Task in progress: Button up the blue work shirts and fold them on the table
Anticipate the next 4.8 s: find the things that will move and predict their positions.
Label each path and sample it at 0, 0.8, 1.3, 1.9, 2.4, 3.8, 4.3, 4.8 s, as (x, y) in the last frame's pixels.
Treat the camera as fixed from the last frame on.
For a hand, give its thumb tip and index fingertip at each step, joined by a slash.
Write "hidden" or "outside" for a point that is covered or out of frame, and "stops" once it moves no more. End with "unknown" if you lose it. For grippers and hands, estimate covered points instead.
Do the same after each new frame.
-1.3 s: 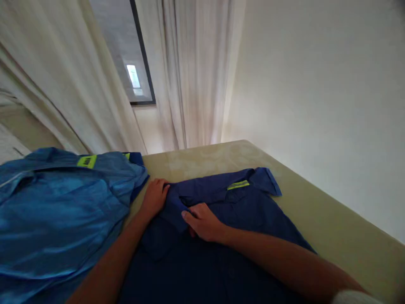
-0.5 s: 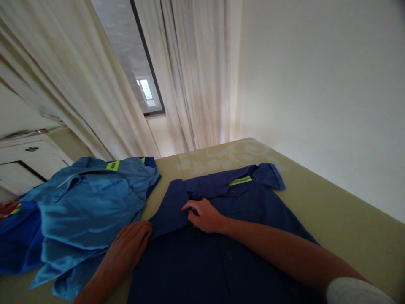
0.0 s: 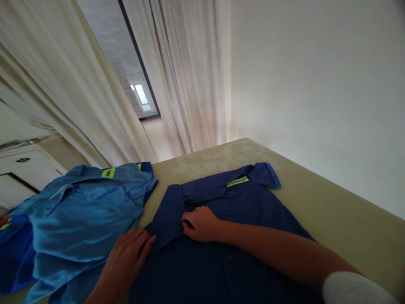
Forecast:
navy blue work shirt: (225, 247) (228, 236) (229, 232) (228, 233) (228, 233) (225, 234) stops
left hand: (154, 240)/(152, 240) (225, 184)/(222, 176) (245, 186)/(243, 177) (246, 187)/(249, 178) (247, 197)/(251, 187) (227, 179)/(226, 178) stops
right hand: (184, 225)/(183, 221) (262, 175)/(268, 171) (264, 165)/(268, 163) (265, 163)/(268, 165) (239, 193)/(233, 189) (240, 220)/(235, 215) (243, 191)/(243, 184) (246, 184)/(248, 180)

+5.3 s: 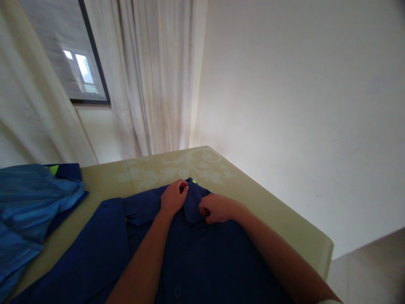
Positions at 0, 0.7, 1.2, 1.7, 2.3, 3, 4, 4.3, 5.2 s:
navy blue work shirt: (177, 255) hidden outside hidden outside outside hidden hidden (236, 206)
left hand: (186, 186)/(187, 186) outside unknown
right hand: (205, 221)/(205, 218) outside/(230, 244) outside (304, 279)/(289, 258) (237, 238)/(235, 224) (216, 232)/(214, 218) (219, 251)/(211, 232) unknown

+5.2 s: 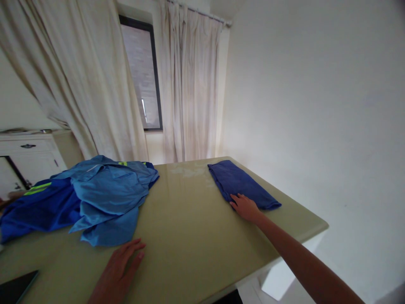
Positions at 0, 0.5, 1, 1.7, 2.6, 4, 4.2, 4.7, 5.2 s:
navy blue work shirt: (240, 184) (236, 174) stops
light blue work shirt: (111, 193) (110, 191) (155, 229) (174, 243) (153, 261) (186, 210) (190, 219) (187, 225) (180, 238)
left hand: (139, 254)/(143, 246) (120, 223)/(124, 221) (207, 285)/(213, 280) (88, 232)/(83, 232) outside unknown
right hand: (231, 201)/(230, 195) (223, 187)/(220, 181) (181, 213)/(183, 199) (217, 187)/(215, 187) (225, 171)/(216, 156) (237, 30)/(243, 41) (211, 87)/(216, 91) (191, 189)/(191, 180) (210, 244)/(210, 230)

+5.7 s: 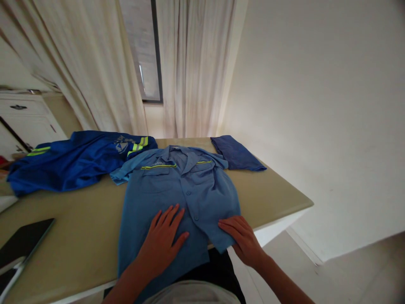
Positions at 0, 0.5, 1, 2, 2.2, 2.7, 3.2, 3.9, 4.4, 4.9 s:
light blue work shirt: (180, 204) (175, 204) (177, 203) (182, 206) (183, 208) (185, 205) (182, 197) (181, 193) stops
left hand: (188, 238)/(188, 213) (180, 226)/(183, 222) (182, 215)/(184, 214) (185, 247)/(189, 226) (181, 234)/(183, 225) (187, 196)/(183, 179) (179, 174)/(180, 176) (167, 153)/(168, 155) (166, 153)/(168, 152) (178, 158)/(179, 157)
right hand: (229, 239)/(217, 225) (236, 209)/(227, 192) (253, 188)/(250, 178) (266, 229)/(251, 221) (262, 231)/(250, 220) (259, 236)/(252, 220) (205, 158)/(206, 156) (194, 149)/(194, 151) (194, 155)/(197, 155) (192, 152)/(191, 150)

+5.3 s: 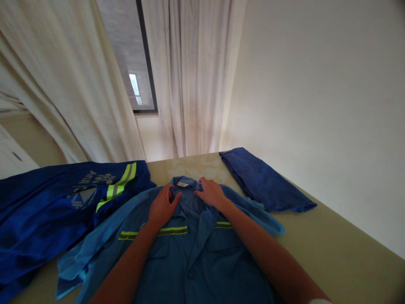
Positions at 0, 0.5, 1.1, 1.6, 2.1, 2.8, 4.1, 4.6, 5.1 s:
light blue work shirt: (188, 266) (191, 261) (190, 263) (189, 263) (190, 264) (189, 265) (189, 266) (187, 268) (189, 288)
left hand: (179, 192)/(174, 187) (165, 183)/(166, 183) (165, 177)/(166, 181) (190, 181)/(187, 189) (195, 195)/(195, 196) (172, 196)/(178, 196) (187, 189)/(187, 195) (187, 197)/(187, 196) (187, 192)/(186, 193)
right hand: (197, 192)/(198, 186) (204, 181)/(202, 180) (205, 174)/(206, 182) (199, 178)/(200, 175) (201, 188)/(199, 183) (197, 195)/(189, 187) (189, 196)/(189, 195) (181, 202)/(184, 202) (176, 296)/(173, 251)

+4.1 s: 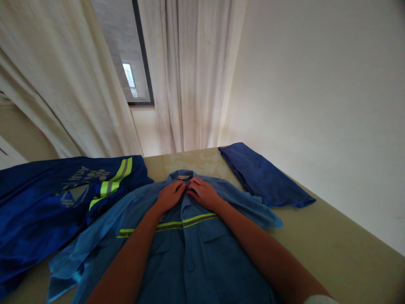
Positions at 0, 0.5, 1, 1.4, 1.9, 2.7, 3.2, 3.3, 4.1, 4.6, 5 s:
light blue work shirt: (189, 262) (187, 264) (188, 284) (191, 293) (193, 296) outside outside outside outside outside outside
left hand: (185, 185)/(186, 190) (186, 192)/(186, 192) (185, 188)/(185, 188) (179, 202)/(182, 194) (185, 239)/(184, 238) (181, 236)/(187, 233) (185, 247)/(189, 252) (190, 257)/(187, 267) (206, 293)/(189, 303) outside/(192, 297) outside
right hand: (188, 192)/(188, 191) (179, 199)/(183, 199) (176, 295)/(172, 250) (194, 272)/(193, 262) (192, 257)/(190, 251) (191, 248)/(192, 245) outside outside outside outside outside

